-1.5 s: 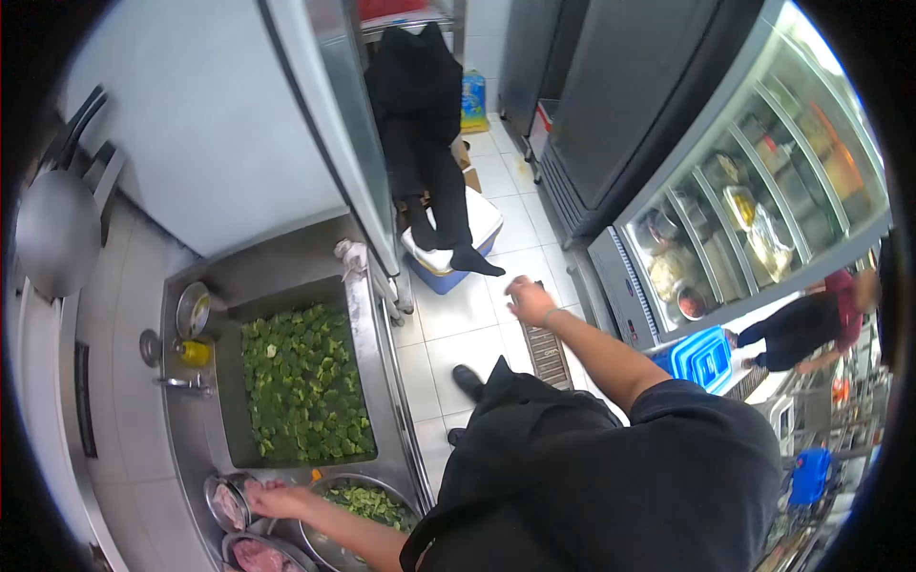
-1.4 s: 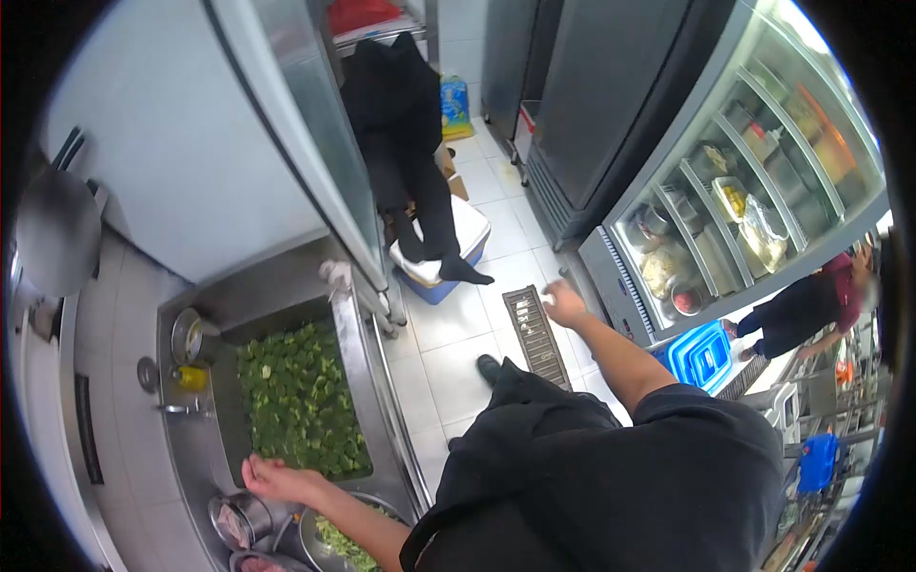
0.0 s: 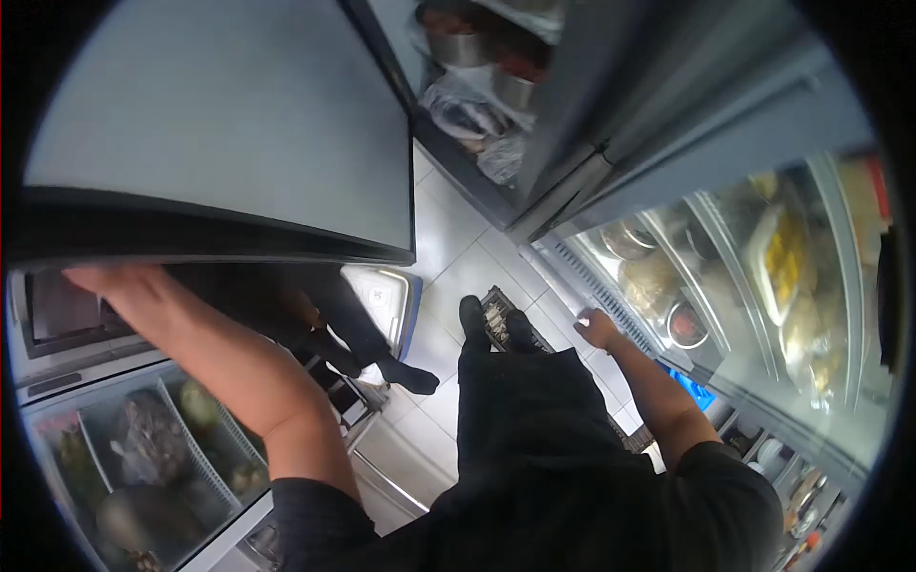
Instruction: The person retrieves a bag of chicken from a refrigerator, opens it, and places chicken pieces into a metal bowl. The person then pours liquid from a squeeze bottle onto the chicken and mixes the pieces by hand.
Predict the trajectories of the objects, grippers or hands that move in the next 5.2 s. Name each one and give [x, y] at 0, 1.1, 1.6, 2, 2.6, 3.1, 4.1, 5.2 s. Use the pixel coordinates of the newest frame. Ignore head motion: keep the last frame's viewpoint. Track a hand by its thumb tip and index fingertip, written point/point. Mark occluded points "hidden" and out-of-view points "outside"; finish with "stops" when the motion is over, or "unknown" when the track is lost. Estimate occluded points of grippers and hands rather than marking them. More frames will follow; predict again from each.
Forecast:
steel refrigerator door: [236, 122] [235, 159] [306, 119] stops
plastic-wrapped fish: [461, 109] [434, 103] [439, 102] [431, 96] [429, 91] [431, 95] [440, 97] [443, 101]
left hand: [78, 227]/[95, 201] [102, 349]/[94, 322] [432, 153]/[415, 138] [462, 112]/[457, 115] [458, 117]/[458, 119] [455, 117]/[448, 123] [462, 107]/[443, 107] [456, 102]/[437, 107]
right hand: [574, 328]/[579, 318] [483, 136]/[483, 138] [487, 130]/[478, 130] [488, 129]/[478, 125] [491, 121]/[477, 117] [484, 125]/[476, 125] [464, 137]/[453, 131] [451, 145]/[458, 139]

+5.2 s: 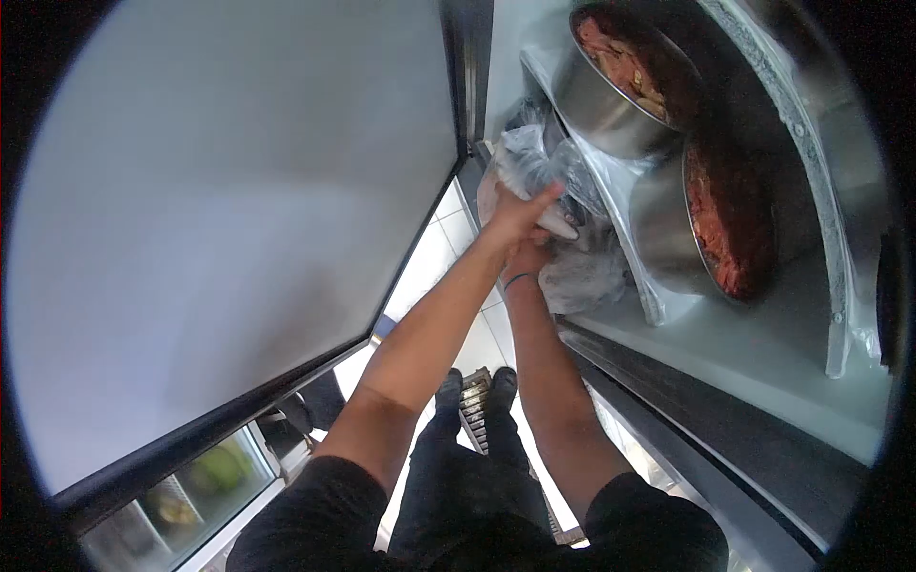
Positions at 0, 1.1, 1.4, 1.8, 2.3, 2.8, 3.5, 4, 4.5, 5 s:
plastic bag of chicken: [491, 200] [502, 344] [513, 393] [478, 515] outside outside outside outside outside outside
left hand: [557, 188]/[518, 172] [529, 216]/[502, 210] [420, 324]/[467, 340] [417, 547]/[404, 498] outside outside outside outside outside outside
right hand: [508, 219]/[518, 211] [527, 388]/[532, 350] [553, 453]/[559, 386] [557, 526]/[538, 474] outside outside outside outside outside outside

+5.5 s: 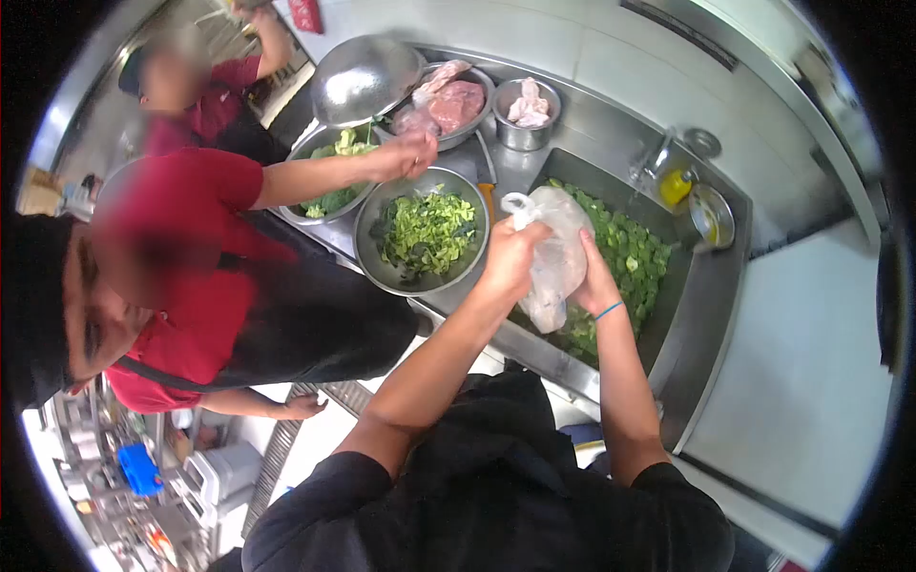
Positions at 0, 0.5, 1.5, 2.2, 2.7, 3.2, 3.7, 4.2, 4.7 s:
plastic bag of chicken: [551, 252] [523, 166] [449, 75] [455, 77] [455, 83] [451, 83] [455, 76] [457, 84] [450, 80]
left hand: [547, 230]/[553, 220] [513, 142]/[517, 133] [439, 66]/[435, 73] [431, 43]/[440, 55] [447, 58]/[433, 59] [408, 72]/[406, 69] [422, 68]/[426, 69] [421, 68]/[420, 72] [430, 67]/[416, 60]
right hand: [584, 231]/[560, 230] [550, 144]/[528, 147] [457, 63]/[467, 52] [444, 60]/[445, 52] [464, 52]/[463, 45] [496, 72]/[495, 71] [425, 81]/[434, 73] [447, 117]/[457, 117] [451, 79]/[455, 81]

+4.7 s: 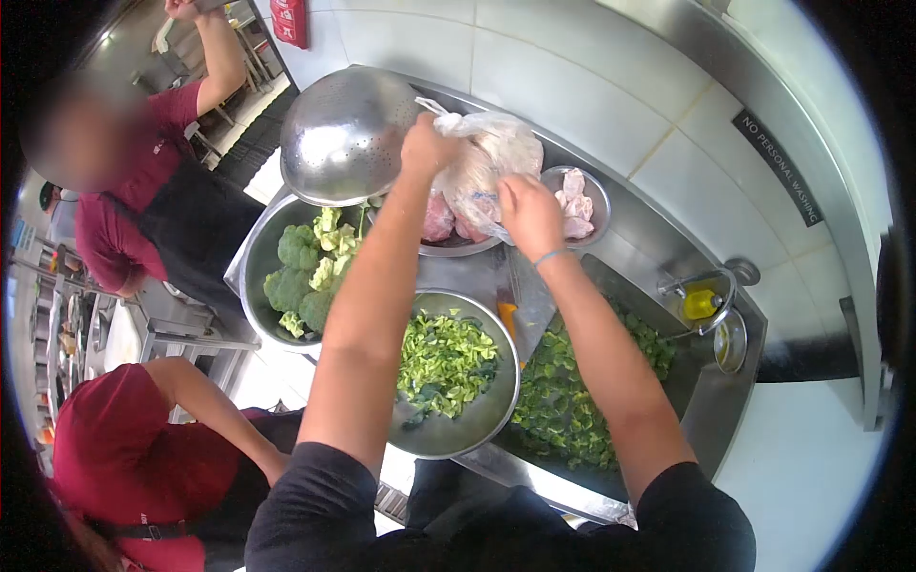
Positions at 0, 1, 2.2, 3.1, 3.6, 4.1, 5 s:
left hand: [458, 138]/[436, 121] [490, 157]/[489, 110] [470, 136]/[447, 100] [517, 142]/[509, 109] [510, 105]/[500, 100] [509, 107]/[498, 107] [517, 123]/[478, 92]
right hand: [502, 186]/[504, 186] [526, 160]/[527, 147] [536, 139]/[530, 138] [517, 123]/[512, 124] [513, 124]/[518, 123] [501, 111]/[509, 109] [530, 122]/[536, 126]

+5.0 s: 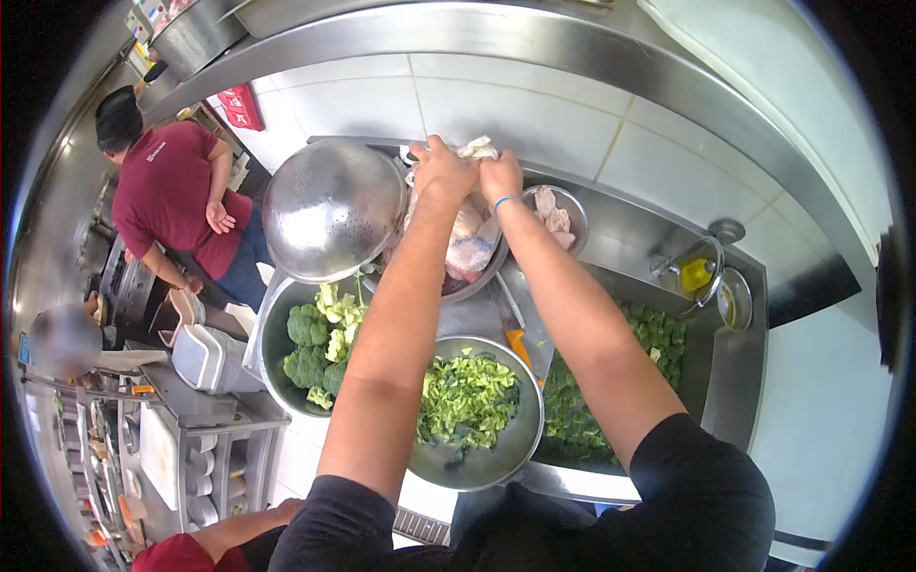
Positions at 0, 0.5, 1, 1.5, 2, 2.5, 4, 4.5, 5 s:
plastic bag of chicken: [467, 222] [461, 213] [454, 212] [464, 212] [456, 220] [454, 213] [447, 210] stops
left hand: [476, 164]/[433, 144] [431, 176]/[422, 163] [409, 174]/[412, 161] [422, 157]/[425, 148] [436, 182]/[417, 170] [331, 492]/[331, 491] [173, 8]/[183, 10] outside outside
right hand: [488, 158]/[495, 158] [480, 170]/[478, 156] [496, 161]/[495, 145] [505, 181]/[511, 170] [491, 201]/[496, 191] [470, 173]/[478, 169] [451, 194]/[476, 171] stops

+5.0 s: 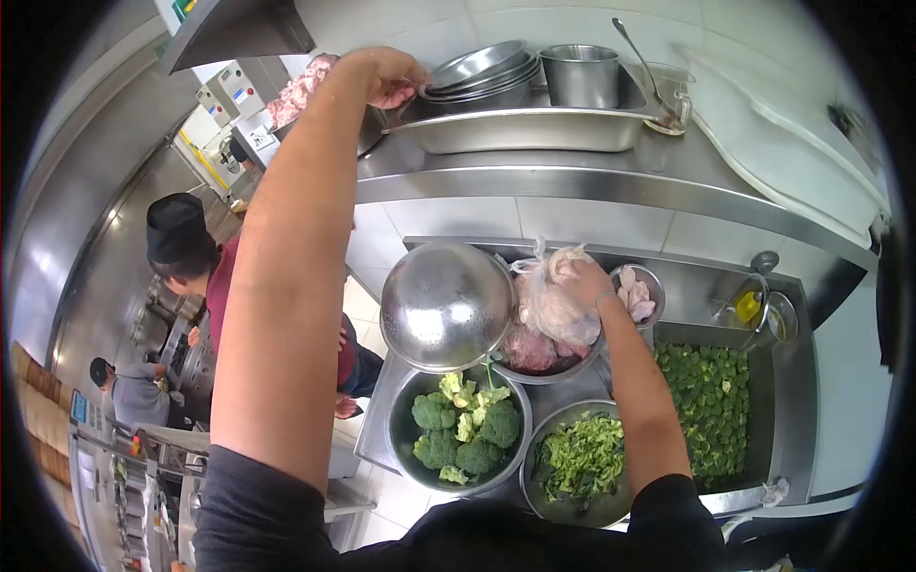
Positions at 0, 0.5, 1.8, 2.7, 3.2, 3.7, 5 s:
small shallow metal bowl: [477, 64] [479, 64] [381, 35] [471, 462] [451, 491] [506, 408] [527, 363]
small raw chicken piece: hidden hidden hidden [483, 439] [348, 560] [503, 409] [520, 372]
clump of raw chicken pieces: [568, 266] [569, 265] [568, 267] [562, 283] [562, 283] [562, 283] [545, 282]
left hand: [428, 81]/[421, 84] [436, 84]/[423, 80] [337, 18]/[322, 7] [431, 458]/[436, 452] [406, 482]/[415, 473] [471, 420]/[474, 417] [496, 381]/[500, 376]
right hand: [567, 283]/[573, 267] [564, 281]/[574, 266] [569, 268]/[575, 263] [489, 449]/[482, 416] [359, 563]/[352, 531] [565, 317]/[565, 309] [567, 263]/[560, 262]

